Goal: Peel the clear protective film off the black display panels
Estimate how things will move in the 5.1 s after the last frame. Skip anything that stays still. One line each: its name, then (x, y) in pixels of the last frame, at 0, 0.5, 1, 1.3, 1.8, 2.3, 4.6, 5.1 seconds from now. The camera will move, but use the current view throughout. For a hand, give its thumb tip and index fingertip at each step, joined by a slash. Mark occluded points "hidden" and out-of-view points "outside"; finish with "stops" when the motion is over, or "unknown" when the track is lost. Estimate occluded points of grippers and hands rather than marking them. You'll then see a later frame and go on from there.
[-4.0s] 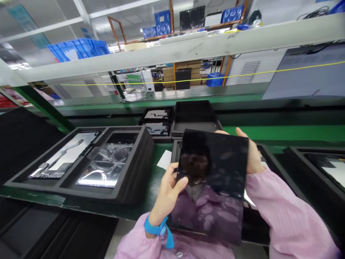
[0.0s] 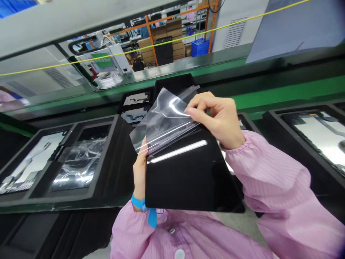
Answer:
black display panel: (185, 160) (188, 156) (88, 122) (50, 96) (74, 157) (77, 160) stops
black display panel: hidden hidden (179, 153) (179, 153) (179, 146) (158, 135) hidden (167, 168)
clear protective film: (164, 121) (167, 114) (86, 124) hidden hidden hidden hidden hidden
clear protective film: hidden hidden (179, 153) (179, 153) (179, 146) (158, 135) (127, 140) (141, 126)
right hand: (191, 111)/(204, 121) (185, 104)/(201, 115) (180, 125)/(179, 121) (186, 133)/(186, 132) (178, 177)/(165, 176) (150, 108)/(159, 104) (158, 137)/(173, 146) (163, 115)/(175, 125)

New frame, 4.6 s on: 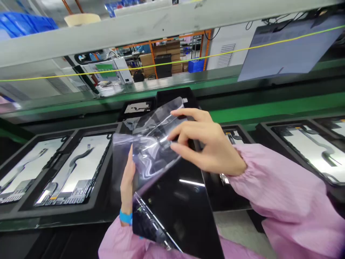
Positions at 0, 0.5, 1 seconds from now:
black display panel: hidden (174, 177) (182, 174)
clear protective film: (151, 147) (157, 135) (148, 132)
right hand: (174, 145)/(187, 153) (174, 126)/(185, 134) (178, 124)/(186, 133)

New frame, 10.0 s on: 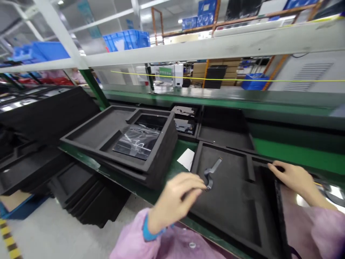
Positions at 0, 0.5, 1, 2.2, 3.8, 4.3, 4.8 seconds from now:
black display panel: (140, 136) (145, 133) (125, 110) (141, 123) (137, 149) (132, 147) (137, 141)
clear protective film: (139, 138) (145, 133) hidden hidden (137, 149) (132, 147) (137, 141)
black foam tray: (121, 135) (121, 135) (121, 135) (121, 135) (106, 153) (69, 154) (101, 143)
left hand: (200, 189)/(206, 189) (145, 154)/(149, 141) (103, 109)/(105, 106) (128, 134)/(138, 125) unknown
right hand: (266, 166)/(269, 170) (220, 176)/(208, 166) (212, 174)/(208, 174) (148, 139)/(152, 147) (149, 167)/(172, 146) (168, 173)/(190, 128) (153, 157)/(171, 132)

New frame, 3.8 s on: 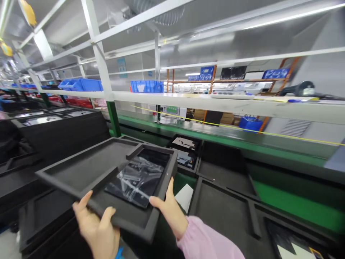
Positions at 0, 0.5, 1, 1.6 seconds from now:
black display panel: (138, 176) (141, 174) (140, 169) (142, 164)
clear protective film: (138, 176) (141, 174) (140, 169) (142, 164)
black foam tray: (113, 176) (104, 173) (112, 166) (128, 158)
right hand: (149, 197)/(171, 178) (169, 202)/(189, 162) (153, 187)/(172, 164) (151, 179)/(168, 160)

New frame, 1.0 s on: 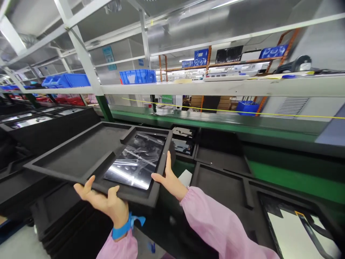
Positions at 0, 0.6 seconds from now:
black foam tray: (108, 158) (125, 151)
right hand: (152, 175)/(170, 152) (150, 168)/(166, 149)

